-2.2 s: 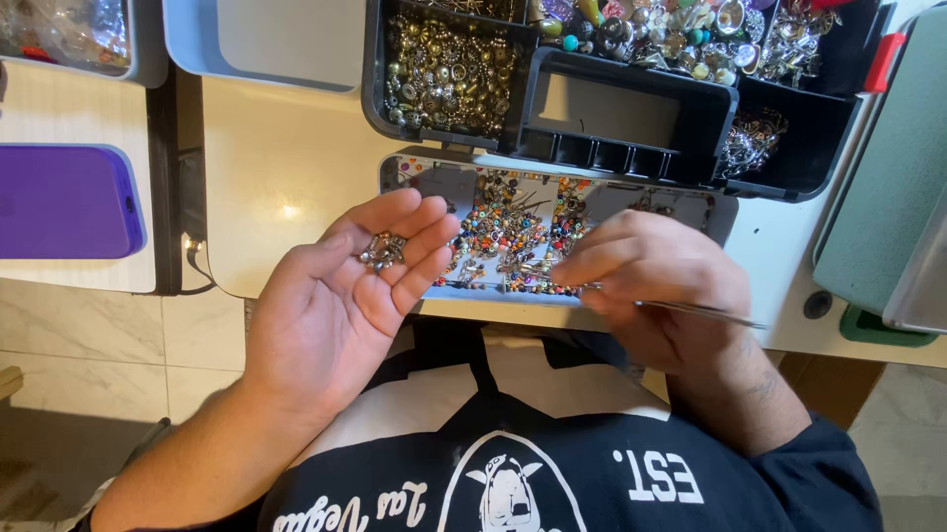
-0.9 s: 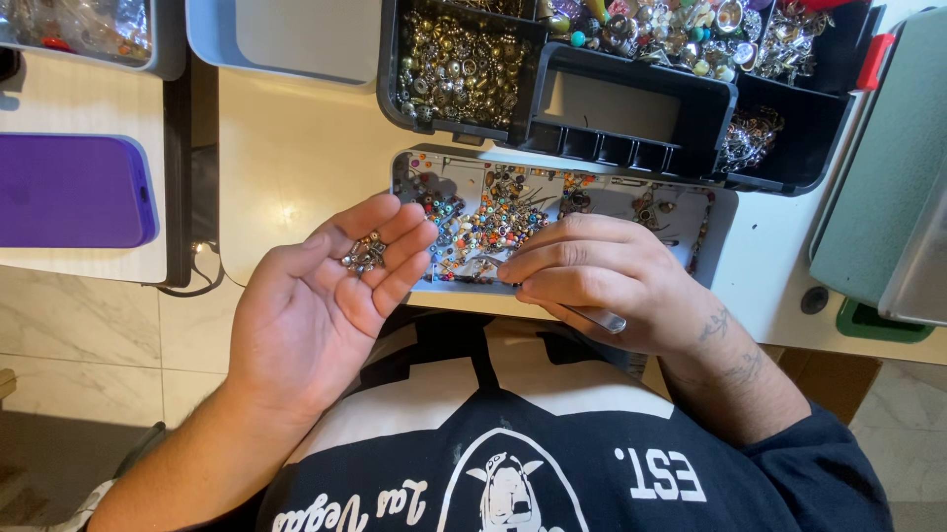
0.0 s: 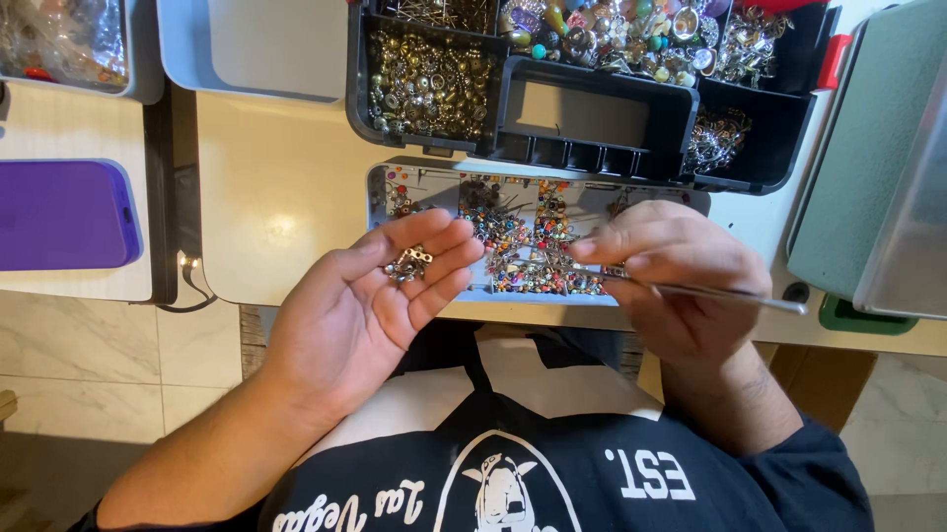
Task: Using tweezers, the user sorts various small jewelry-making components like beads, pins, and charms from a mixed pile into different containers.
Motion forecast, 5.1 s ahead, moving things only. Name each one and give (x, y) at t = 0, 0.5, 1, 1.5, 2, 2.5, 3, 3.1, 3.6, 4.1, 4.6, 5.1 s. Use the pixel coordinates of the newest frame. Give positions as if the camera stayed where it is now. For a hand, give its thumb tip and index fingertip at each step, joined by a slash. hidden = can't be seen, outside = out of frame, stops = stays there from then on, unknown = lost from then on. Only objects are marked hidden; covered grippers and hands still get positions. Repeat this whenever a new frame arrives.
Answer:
metal tweezers: (673, 285) (615, 282) (626, 271) (623, 282) (627, 286) (612, 298) (610, 297) (611, 296) (607, 306) (616, 270) stops
handful of small silver jewelry findings: (407, 266) (384, 252) (382, 253) (385, 254) (385, 255) (386, 254) (386, 256) (386, 255) (421, 267) (360, 243) stops
left hand: (383, 247)/(442, 220) (353, 238)/(410, 207) (352, 236)/(406, 209) (351, 236)/(410, 211) (352, 237)/(410, 212) (355, 235)/(413, 210) (355, 238)/(412, 215) (353, 237)/(413, 214) (396, 241)/(460, 225) (327, 228)/(384, 200) stops
right hand: (610, 285)/(629, 262) (583, 287)/(593, 279) (602, 274)/(611, 269) (601, 285)/(601, 279) (597, 288)/(609, 283) (586, 307)/(583, 294) (592, 301)/(584, 295) (595, 304)/(585, 294) (561, 311)/(580, 293) (585, 266)/(597, 266) (586, 263)/(597, 260) (595, 265)/(606, 260)

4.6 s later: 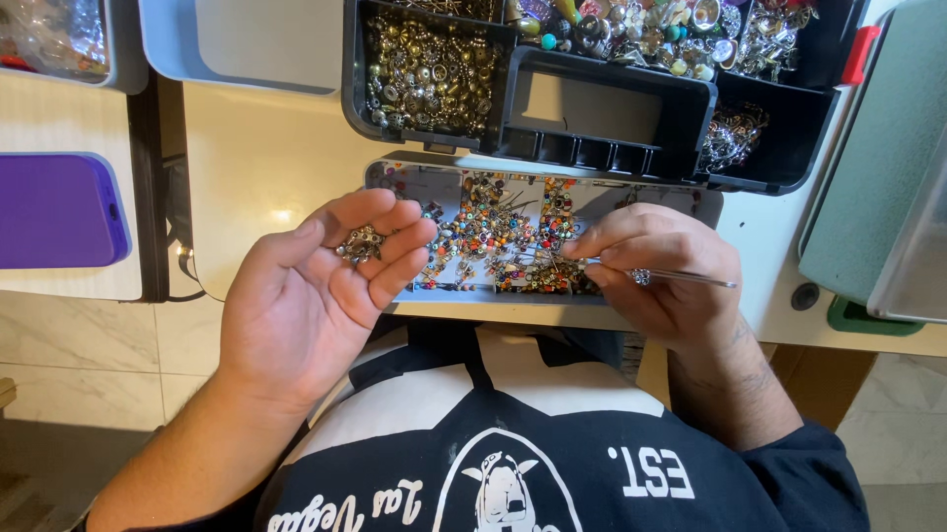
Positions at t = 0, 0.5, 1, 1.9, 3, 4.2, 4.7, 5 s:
metal tweezers: (629, 269) (629, 272) (640, 305) (611, 288) (618, 281) (611, 283) (594, 287) (595, 285)
handful of small silver jewelry findings: (360, 245) (360, 246) (361, 246) (360, 248) (379, 246) stops
left hand: (324, 227)/(384, 201) (324, 230)/(387, 204) (327, 226)/(388, 204) (325, 232)/(387, 209) (344, 228)/(407, 202) (337, 229)/(401, 206) stops
right hand: (593, 266)/(604, 263) (602, 268)/(614, 263) (613, 304)/(613, 298) (581, 281)/(579, 276) (576, 276)/(582, 267) (568, 277)/(580, 270) (562, 285)/(561, 272) (565, 280)/(567, 273)

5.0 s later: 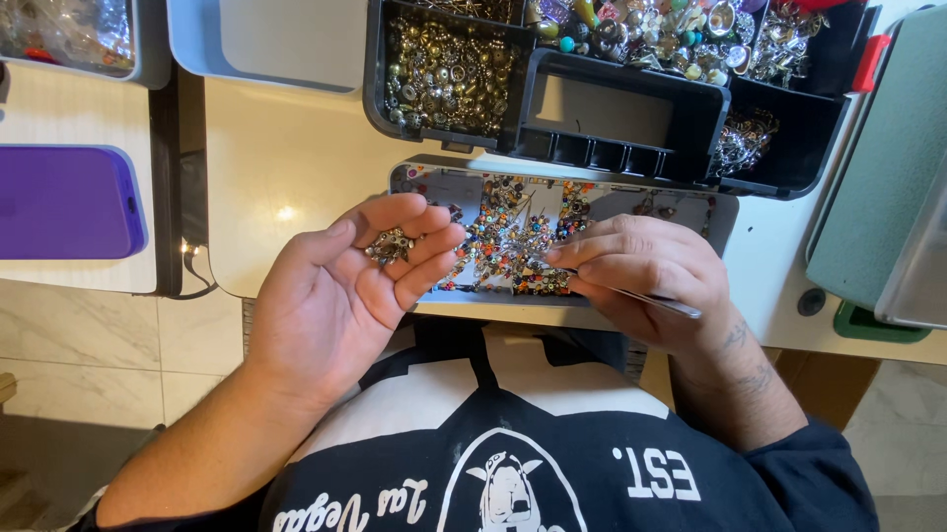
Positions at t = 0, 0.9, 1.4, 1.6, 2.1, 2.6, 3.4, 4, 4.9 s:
metal tweezers: (610, 287) (616, 248) (667, 242) (650, 239) (653, 233) (683, 252) (659, 274) (646, 285) (685, 292)
handful of small silver jewelry findings: (389, 247) (369, 246) (373, 243) (366, 236) (361, 231) (342, 218) stops
left hand: (355, 230)/(415, 206) (333, 230)/(392, 208) (337, 234)/(401, 201) (329, 230)/(387, 186) (319, 226)/(379, 182) (299, 214)/(357, 166) (294, 209)/(350, 164) stops
right hand: (580, 281)/(581, 274) (580, 247)/(602, 238) (629, 230)/(651, 228) (613, 229)/(632, 228) (620, 222)/(640, 223) (648, 251)/(668, 242) (605, 268)/(635, 262) (595, 281)/(620, 277) (631, 298)/(659, 290)

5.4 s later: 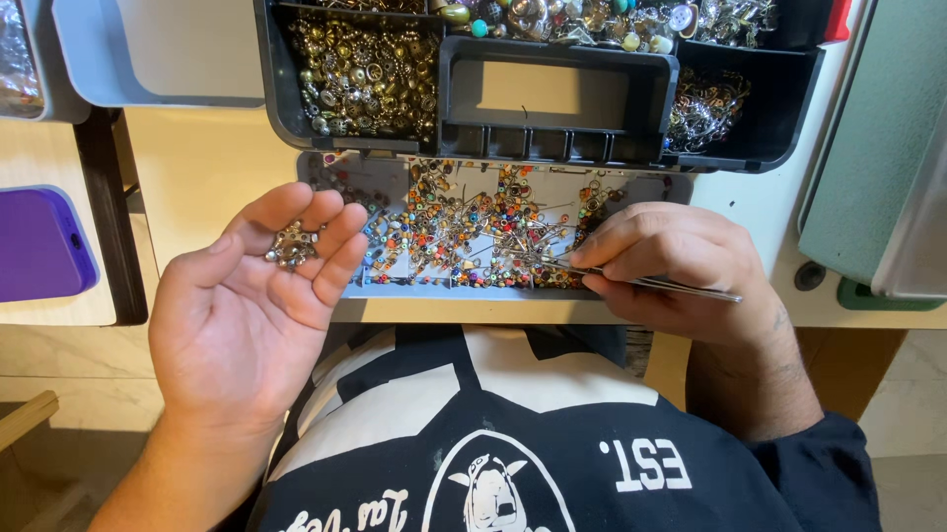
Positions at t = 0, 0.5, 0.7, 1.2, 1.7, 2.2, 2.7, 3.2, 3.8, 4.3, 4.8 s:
metal tweezers: (636, 279) (632, 281) (642, 284) (646, 288) (659, 298) (650, 293) (620, 326) (646, 307) (696, 317) (675, 256) (608, 292)
handful of small silver jewelry findings: (293, 245) (296, 246) (297, 248) (298, 245) (369, 261) (362, 260) (436, 283) (401, 277) (427, 277) (376, 259) (330, 256)
left hand: (234, 244)/(300, 195) (240, 245)/(304, 197) (241, 247)/(305, 199) (243, 246)/(306, 198) (329, 250)/(395, 225) (320, 250)/(385, 225) (413, 260)/(484, 246) (370, 260)/(434, 239) (401, 259)/(469, 238) (358, 251)/(398, 214) (286, 254)/(341, 208)
right hand: (585, 282)/(615, 281) (584, 283)/(615, 285) (589, 278)/(619, 282) (591, 289)/(625, 289) (603, 288)/(638, 297) (597, 293)/(626, 292) (579, 335)/(616, 330) (587, 298)/(620, 298) (638, 315)/(678, 310) (682, 262)/(652, 227) (565, 299)/(577, 287)

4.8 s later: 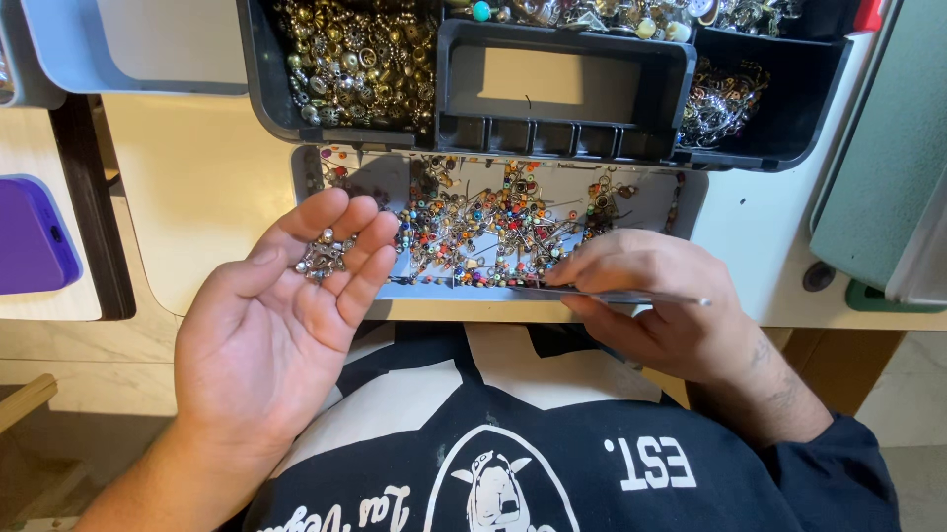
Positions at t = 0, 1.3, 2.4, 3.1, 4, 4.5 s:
metal tweezers: (614, 296) (569, 307) (604, 304) (566, 307) (593, 274) (562, 297)
handful of small silver jewelry findings: (324, 254) (318, 252) (397, 256) (337, 196) (348, 202) (356, 204)
left hand: (278, 252)/(336, 203) (269, 246)/(330, 200) (365, 241)/(427, 203) (293, 186)/(356, 134) (305, 188)/(368, 148) (316, 189)/(380, 156)
right hand: (569, 301)/(582, 289) (540, 320)/(534, 310) (555, 309)/(582, 290) (545, 321)/(531, 312) (551, 266)/(550, 276) (543, 302)/(532, 300)

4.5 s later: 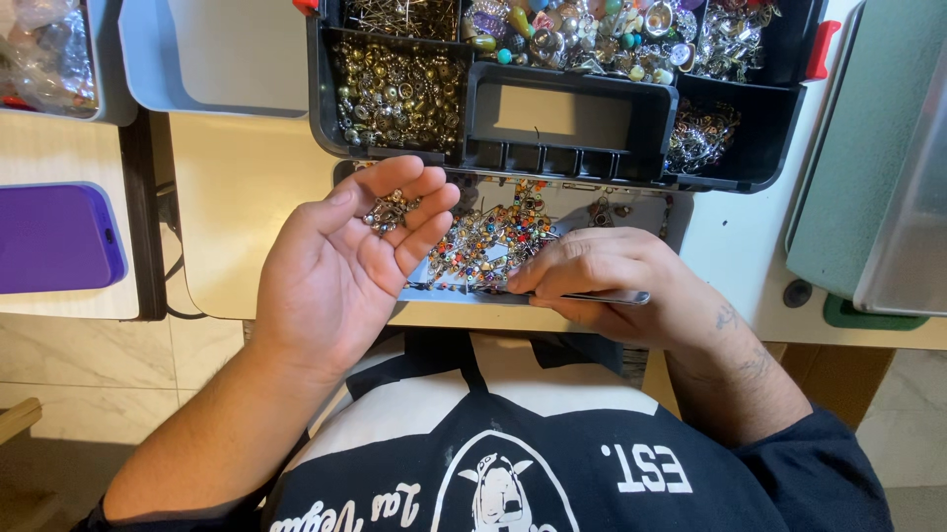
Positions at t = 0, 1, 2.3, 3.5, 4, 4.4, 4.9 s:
metal tweezers: (570, 296) (562, 299) (671, 261) (630, 302) (624, 274) (636, 264) (654, 263)
handful of small silver jewelry findings: (389, 213) (387, 213) (398, 224) stops
left hand: (357, 198)/(411, 172) (355, 204)/(411, 172) (368, 210)/(421, 179) (373, 211)/(425, 186) (368, 209)/(418, 182) stops
right hand: (554, 298)/(542, 300) (544, 305)/(537, 304) (622, 266)/(643, 245) (590, 317)/(592, 304) (585, 276)/(600, 270) (588, 260)/(602, 259) (607, 260)/(626, 252)

